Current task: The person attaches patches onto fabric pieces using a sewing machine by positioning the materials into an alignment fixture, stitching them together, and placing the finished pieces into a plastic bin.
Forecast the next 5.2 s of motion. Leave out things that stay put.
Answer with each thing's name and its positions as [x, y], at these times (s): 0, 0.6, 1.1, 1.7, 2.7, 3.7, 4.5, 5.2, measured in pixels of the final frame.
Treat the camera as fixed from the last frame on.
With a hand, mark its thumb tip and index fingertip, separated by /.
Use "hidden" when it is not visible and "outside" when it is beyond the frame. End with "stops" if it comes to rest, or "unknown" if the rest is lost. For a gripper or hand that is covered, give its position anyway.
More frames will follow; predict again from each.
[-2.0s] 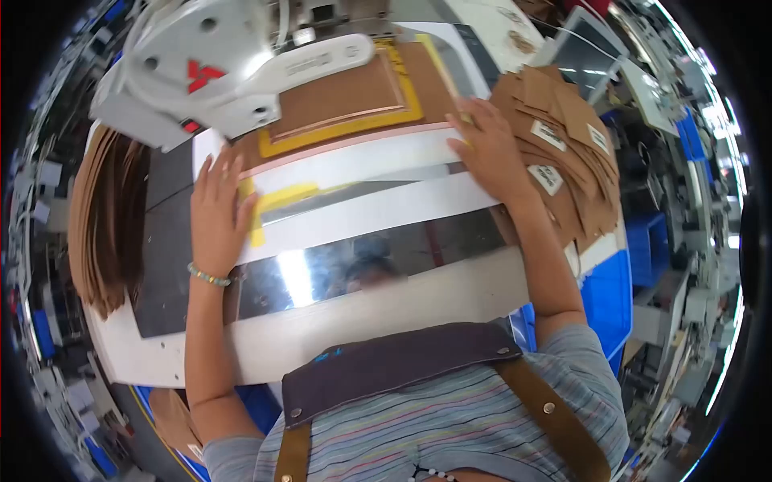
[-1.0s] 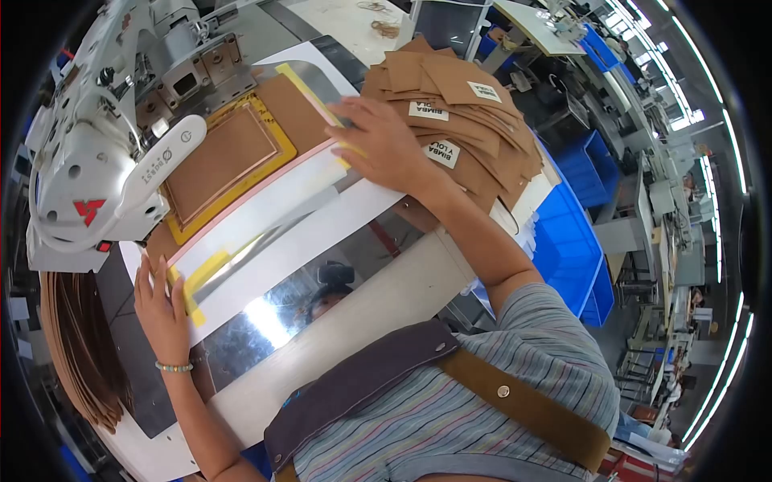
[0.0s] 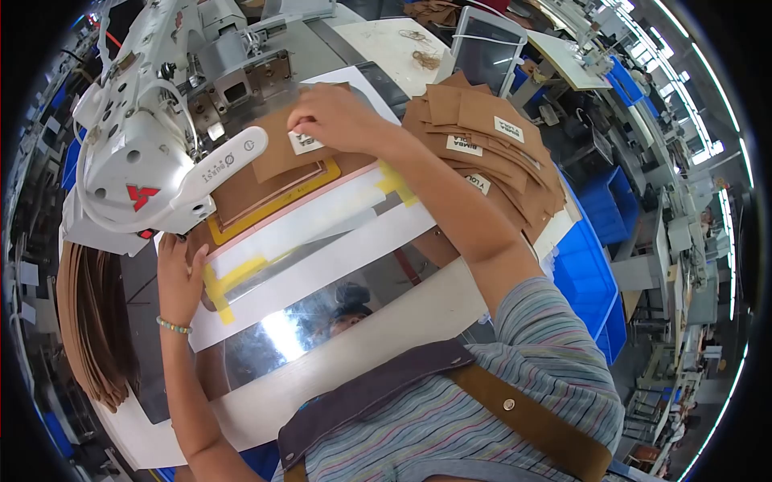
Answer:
large brown fabric panel: [268, 181] [285, 169] [294, 160] [288, 158] [283, 154] [276, 196] [284, 214] [275, 215]
brown patch with white label: [293, 145] [250, 182] [268, 166] [266, 166] [264, 161] [267, 183] [281, 216] [280, 216]
left hand: [201, 249]/[189, 233] [204, 228]/[203, 209] [213, 218]/[220, 196] [184, 221]/[186, 208] [197, 219]/[199, 201] [184, 235]/[182, 229] [229, 271]/[230, 254] [253, 266]/[248, 232]
right hand: [298, 127]/[296, 129] [254, 168]/[249, 173] [246, 217]/[231, 219] [243, 220]/[228, 224] [244, 209]/[228, 215] [240, 195]/[225, 198] [289, 209]/[275, 205] [333, 191]/[313, 180]

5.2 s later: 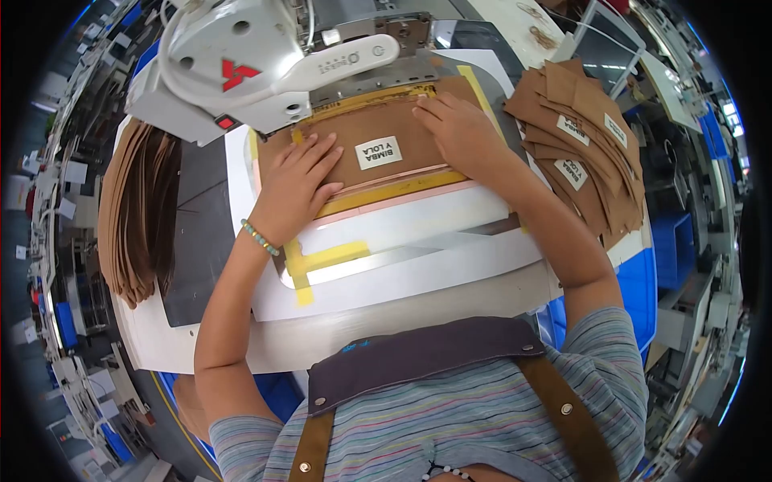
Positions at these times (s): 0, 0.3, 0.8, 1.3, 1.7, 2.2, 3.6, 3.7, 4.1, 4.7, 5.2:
large brown fabric panel: [372, 139] [364, 141] [350, 143] [323, 154] [294, 165] [269, 180] [266, 166] [264, 162] [259, 148] [260, 132] [264, 137]
brown patch with white label: [375, 142] [367, 145] [346, 148] [315, 161] [290, 173] [260, 185] [253, 174] [252, 171] [250, 155] [249, 138] [260, 137]
left hand: [334, 185]/[338, 148] [334, 184]/[336, 149] [350, 178]/[352, 147] [345, 180]/[347, 149] [332, 180]/[334, 150] [311, 172]/[312, 146] [301, 213]/[308, 177] [301, 208]/[308, 173] [297, 177]/[305, 149] [275, 147]/[283, 132] [193, 171]/[180, 158]
right hand: [437, 132]/[419, 115] [433, 128]/[415, 113] [411, 128]/[398, 117] [381, 135]/[367, 125] [355, 143]/[343, 133] [383, 152]/[371, 139] [344, 202]/[320, 192] [342, 200]/[320, 190] [352, 156]/[340, 149] [357, 148]/[346, 142] [358, 149]/[342, 135]

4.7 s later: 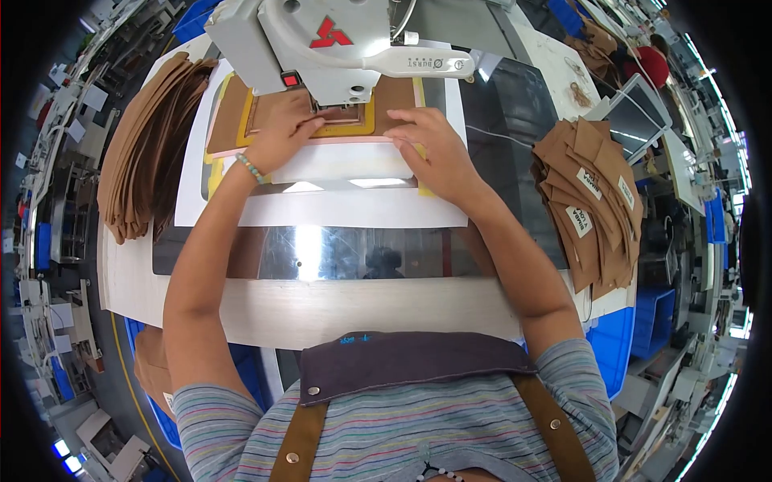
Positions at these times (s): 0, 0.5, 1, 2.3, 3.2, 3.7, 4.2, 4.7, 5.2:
large brown fabric panel: [314, 102] [314, 108] [336, 105] [124, 315] [178, 378] [158, 375] stops
brown patch with white label: [309, 102] [306, 108] [330, 105] [129, 329] [166, 393] stops
white backing strip: hidden [339, 175] [354, 173] [415, 148] [423, 172] [400, 99] [408, 100] stops
left hand: [319, 122]/[330, 111] [224, 123]/[214, 108] [252, 118]/[249, 106] [119, 392]/[116, 393] [177, 350]/[169, 340] [132, 281]/[134, 268] [355, 170]/[347, 134] [360, 165]/[344, 127] [360, 166]/[343, 128]
right hand: [400, 145]/[392, 137] [404, 146]/[393, 129] [385, 169]/[382, 153] [425, 124]/[406, 126] [422, 135]/[409, 132] [427, 92]/[421, 94] [400, 108]/[385, 108] [395, 110]/[392, 104] [466, 123]/[465, 122]

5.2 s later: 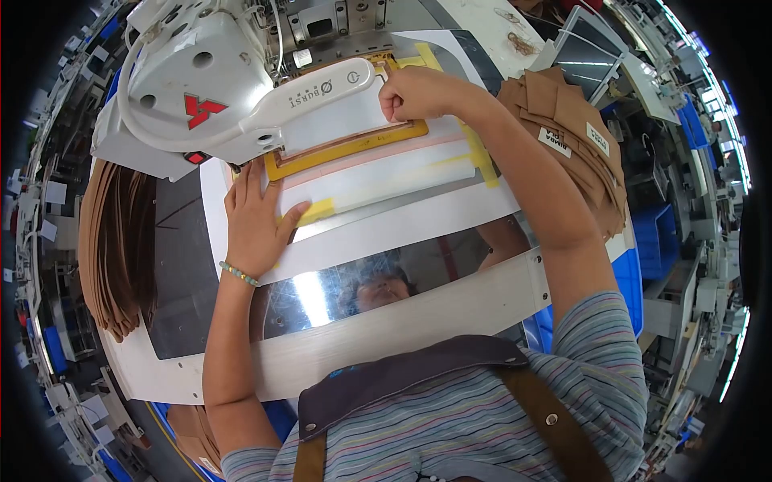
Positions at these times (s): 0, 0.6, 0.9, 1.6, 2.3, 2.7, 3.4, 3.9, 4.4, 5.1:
large brown fabric panel: hidden hidden hidden [88, 234] [78, 232] [102, 259] [180, 248] [191, 234] [243, 180] [348, 116]
left hand: [303, 205]/[276, 170] [303, 205]/[276, 169] [301, 204]/[275, 171] [89, 218]/[89, 218] [86, 223]/[85, 226] [127, 220]/[127, 220] [219, 295]/[212, 274] [171, 324]/[168, 315] [188, 258]/[188, 238] [250, 220]/[247, 186]
right hand: [401, 120]/[399, 119] [392, 95]/[396, 101] [294, 130]/[293, 141] [384, 109]/[369, 107] [377, 120]/[364, 123] [371, 128]/[359, 132] [297, 235]/[270, 234] [294, 224]/[290, 224] [370, 176]/[366, 173] [457, 155]/[457, 127]

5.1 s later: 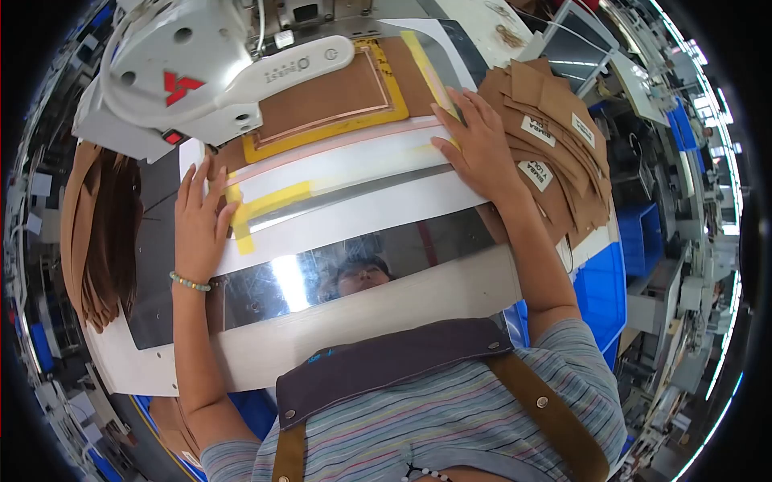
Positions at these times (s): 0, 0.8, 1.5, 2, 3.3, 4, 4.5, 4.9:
large brown fabric panel: [328, 99] [309, 114] [323, 103] [329, 102] [346, 90] [340, 92] [343, 82] [339, 84]
brown patch with white label: [571, 117] [571, 117] [571, 117] [565, 112] [326, 91] [326, 94] [328, 85] [323, 88]
left hand: [227, 203]/[224, 169] [233, 207]/[227, 178] [222, 208]/[223, 177] [223, 207]/[222, 176] [227, 138]/[237, 117] [246, 122]/[259, 98] [240, 127]/[251, 101] [227, 136]/[232, 115]
right hand: [437, 140]/[438, 112] [435, 140]/[434, 116] [435, 144]/[439, 119] [579, 126]/[583, 126] [294, 137]/[269, 140] [297, 143]/[272, 146] [290, 138]/[268, 143] [291, 129]/[272, 135]

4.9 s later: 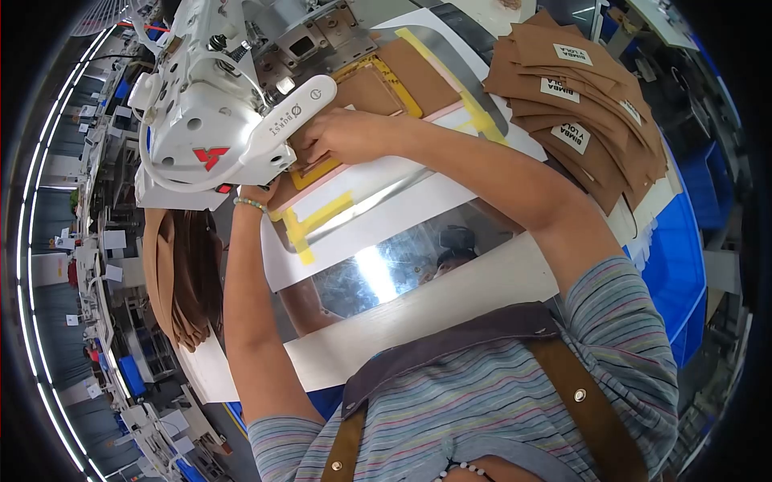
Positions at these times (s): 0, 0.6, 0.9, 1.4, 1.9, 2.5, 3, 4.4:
large brown fabric panel: [362, 99] [364, 142] [368, 154] [369, 159] [365, 161] [355, 167] [336, 180] [283, 221]
brown patch with white label: [350, 106] [356, 140] [362, 154] [368, 163] [366, 163] [358, 169] [336, 182] [279, 221]
left hand: [278, 169]/[278, 151] [268, 189]/[267, 177] [277, 213]/[282, 197] [303, 219]/[307, 200] [334, 211]/[334, 179] [348, 205]/[344, 172] [349, 202]/[345, 171] [306, 223]/[302, 198]
right hand: [328, 153]/[314, 162] [329, 147]/[310, 156] [333, 158]/[317, 167] [398, 137]/[379, 132] [426, 132]/[400, 122] [412, 133]/[393, 124] [388, 145]/[369, 139] [352, 183]/[337, 174]

